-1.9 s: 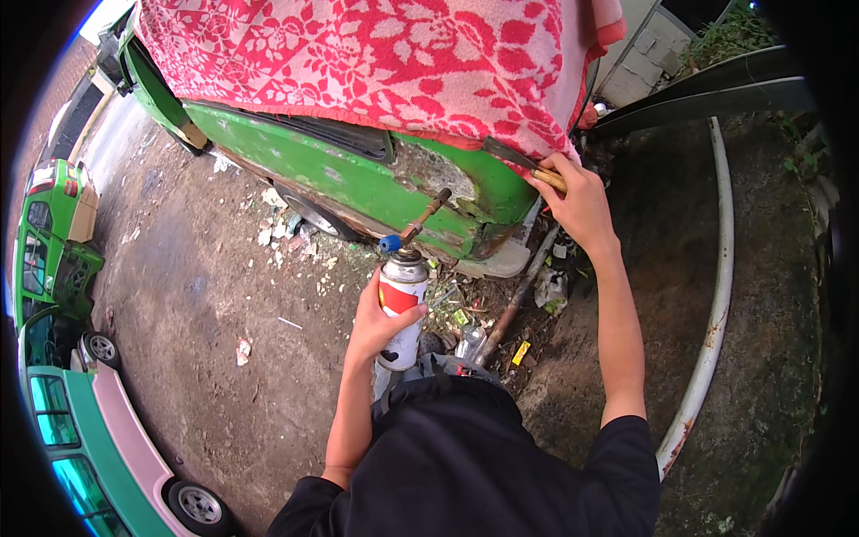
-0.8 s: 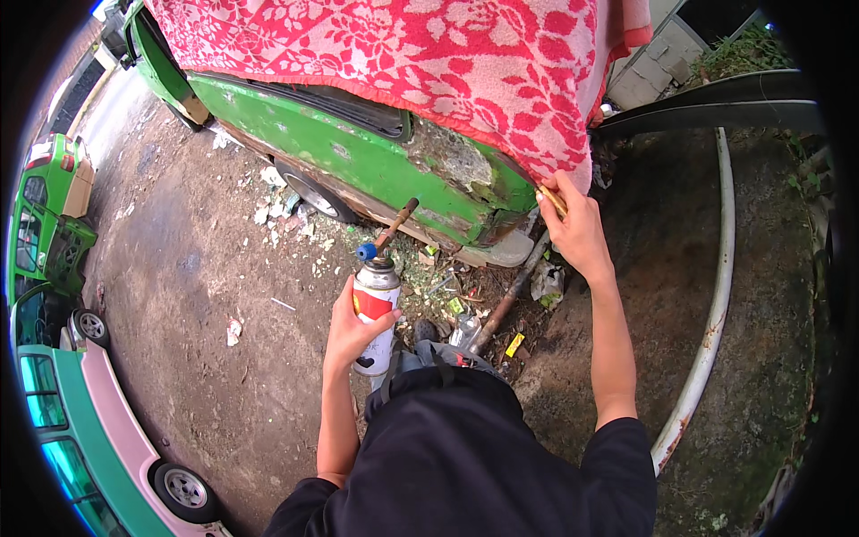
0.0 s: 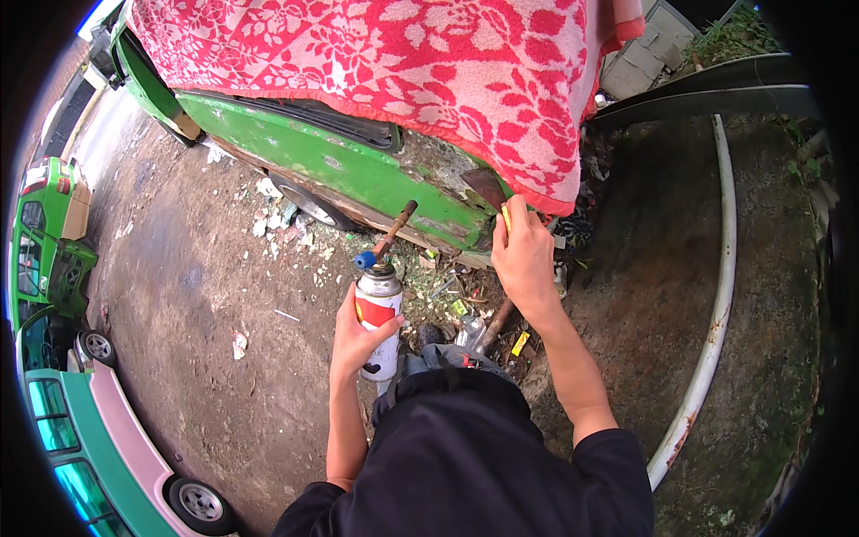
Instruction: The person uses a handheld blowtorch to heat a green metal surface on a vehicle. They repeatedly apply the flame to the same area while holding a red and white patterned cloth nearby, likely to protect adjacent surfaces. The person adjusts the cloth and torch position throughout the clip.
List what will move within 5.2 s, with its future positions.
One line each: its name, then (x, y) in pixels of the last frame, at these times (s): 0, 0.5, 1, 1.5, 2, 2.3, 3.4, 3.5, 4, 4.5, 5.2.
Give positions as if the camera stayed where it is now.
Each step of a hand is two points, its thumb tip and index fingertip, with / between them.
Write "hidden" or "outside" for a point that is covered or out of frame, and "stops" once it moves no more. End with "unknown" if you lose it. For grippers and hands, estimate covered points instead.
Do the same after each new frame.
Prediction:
red and white canister blowtorch: (378, 313) (369, 298) (372, 304) (373, 300) (373, 300) (374, 301) (373, 306) (373, 306) (360, 308) (369, 316) (371, 309)
metal scraper with wooden handle: (499, 203) (504, 205) (509, 207) (508, 206) (504, 208) (510, 206) (509, 189) (518, 184) (527, 207) (520, 189) (507, 204)
left hand: (402, 318)/(380, 290) (391, 303)/(370, 275) (393, 311)/(374, 283) (394, 309)/(375, 280) (393, 307)/(375, 281) (396, 311)/(378, 280) (394, 317)/(379, 282) (394, 317)/(379, 282) (381, 316)/(361, 287) (390, 327)/(371, 295) (393, 320)/(373, 290)
right hand: (499, 216)/(508, 208) (505, 219)/(516, 214) (509, 222)/(520, 212) (512, 224)/(523, 212) (506, 224)/(517, 214) (512, 218)/(524, 213) (511, 199)/(522, 197) (519, 190)/(530, 187) (527, 209)/(538, 209) (521, 197)/(534, 194) (509, 216)/(520, 206)

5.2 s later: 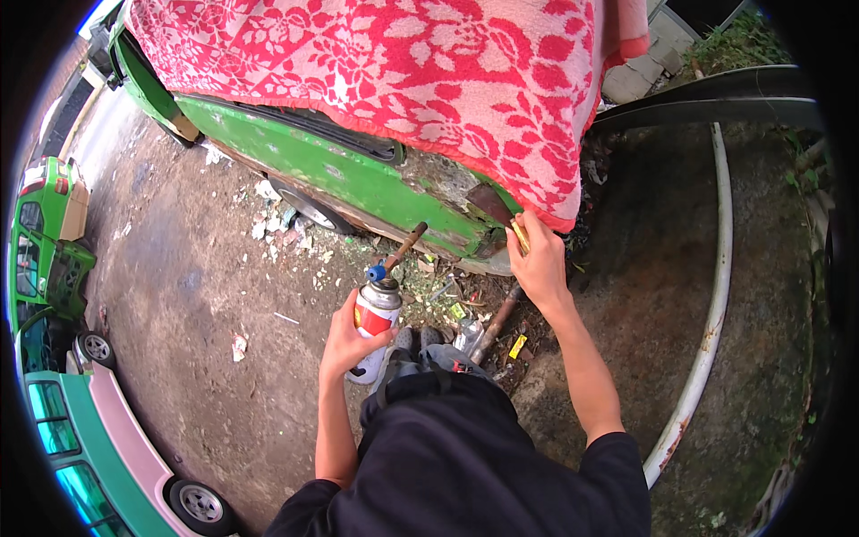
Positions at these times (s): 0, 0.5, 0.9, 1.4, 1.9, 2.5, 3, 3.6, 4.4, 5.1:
red and white canister blowtorch: (374, 321) (374, 318) (373, 329) (360, 315) (373, 320) (360, 327) (376, 324) (370, 321) (366, 324) (344, 245)
metal scraper with wooden handle: (507, 219) (506, 219) (511, 216) (501, 212) (505, 216) (491, 215) (511, 222) (508, 220) (516, 278) (457, 315)
left hand: (396, 332)/(376, 302) (395, 328)/(376, 299) (395, 339)/(376, 310) (384, 328)/(361, 296) (394, 325)/(373, 294) (383, 334)/(362, 304) (398, 333)/(379, 303) (393, 334)/(372, 300) (382, 339)/(365, 298) (342, 271)/(372, 220)
right hand: (509, 231)/(520, 222) (508, 231)/(517, 216) (512, 228)/(522, 216) (504, 225)/(514, 215) (507, 228)/(516, 214) (493, 226)/(502, 217) (512, 236)/(522, 224) (507, 232)/(517, 224) (514, 286)/(526, 284) (452, 317)/(460, 320)

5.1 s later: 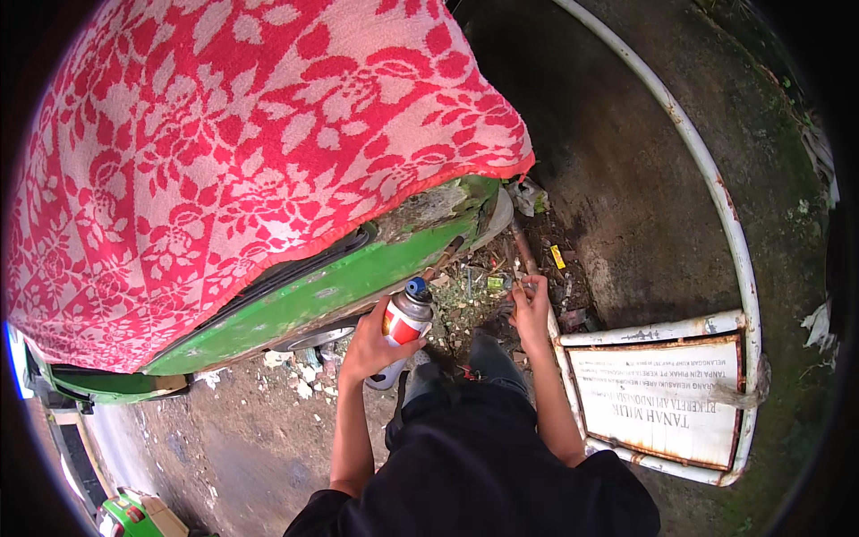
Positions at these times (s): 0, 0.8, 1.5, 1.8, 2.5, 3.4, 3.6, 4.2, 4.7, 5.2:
red and white canister blowtorch: (403, 326) (382, 280) (370, 252) (370, 255) (363, 304) (355, 298) (350, 294) stops
metal scraper with wooden handle: (517, 281) (513, 294) (473, 303) (470, 296) (467, 277) (448, 211) (446, 217) (451, 213) (457, 211) (467, 234)
left hand: (423, 344)/(399, 289) (405, 299)/(380, 256) (385, 274)/(380, 226) (386, 275)/(376, 231) (377, 320)/(371, 283) (364, 315)/(362, 282) (360, 311)/(358, 277) stops
right hand: (516, 286)/(522, 281) (508, 301)/(517, 296) (464, 307)/(477, 302) (461, 304)/(474, 299) (464, 279)/(471, 279) (441, 220)/(449, 223) (439, 224)/(446, 228) (447, 222)/(450, 226) (449, 224)/(458, 227) (447, 234)/(455, 238)

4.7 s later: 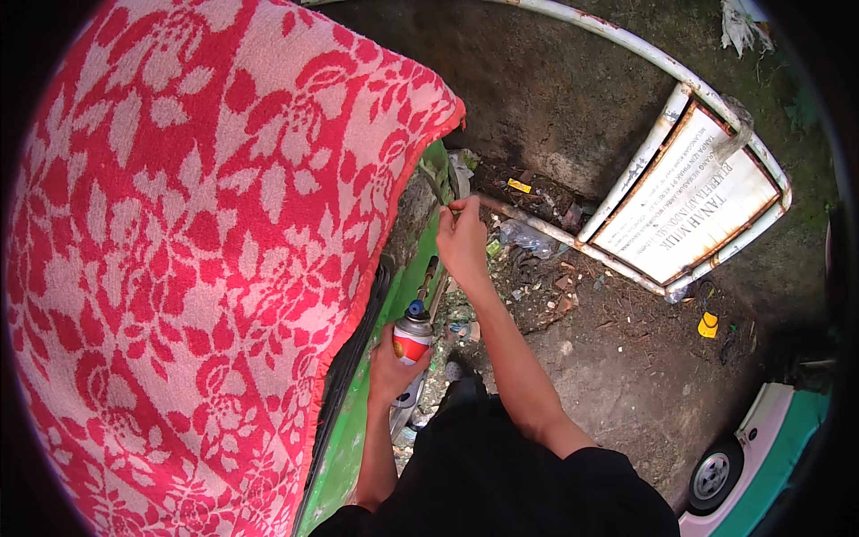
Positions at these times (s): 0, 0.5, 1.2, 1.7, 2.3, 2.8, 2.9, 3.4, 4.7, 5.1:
metal scraper with wooden handle: (440, 197) (464, 206) (435, 204) (431, 198) (468, 193) (441, 195) (459, 182) (438, 203) (437, 199) (432, 213)
right hand: (443, 212)/(452, 208) (451, 219)/(457, 219) (430, 210)/(443, 227) (422, 204)/(430, 221) (478, 190)/(484, 208) (438, 197)/(451, 211) (471, 174)/(478, 187) (434, 209)/(445, 221) (430, 207)/(443, 220) (427, 220)/(442, 229)

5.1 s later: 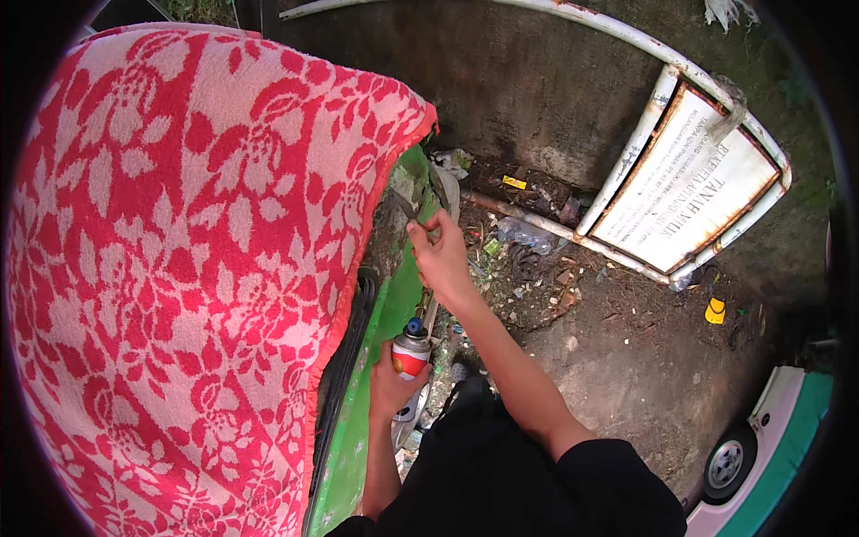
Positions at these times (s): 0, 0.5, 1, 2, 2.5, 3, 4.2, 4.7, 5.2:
metal scraper with wooden handle: (412, 216) (434, 192) (433, 190) (424, 205) (402, 202) (417, 186) (414, 203) (414, 205) (426, 207)
right hand: (407, 223)/(424, 232) (433, 193)/(444, 206) (426, 190)/(438, 202) (419, 210)/(428, 224) (394, 202)/(404, 219) (406, 189)/(417, 204) (410, 209)/(424, 220) (412, 206)/(428, 216) (418, 209)/(433, 218)

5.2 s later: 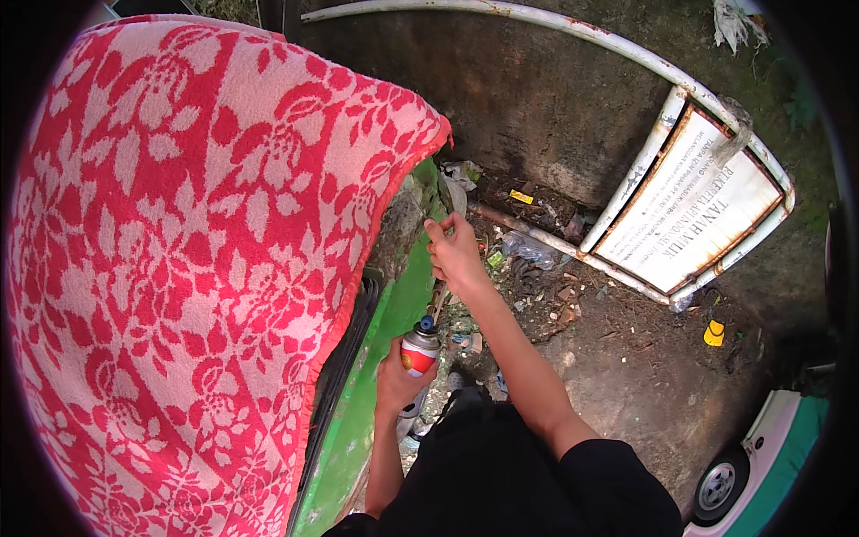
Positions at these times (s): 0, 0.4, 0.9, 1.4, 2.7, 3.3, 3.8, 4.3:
metal scraper with wooden handle: (432, 217) (426, 209) (453, 200) (471, 180) (429, 213) (434, 205) (440, 202) (432, 199)
right hand: (424, 220)/(439, 229) (418, 211)/(432, 223) (451, 207)/(470, 211) (470, 190)/(485, 188) (426, 219)/(430, 252) (427, 215)/(431, 248) (435, 204)/(440, 243) (425, 209)/(430, 244)

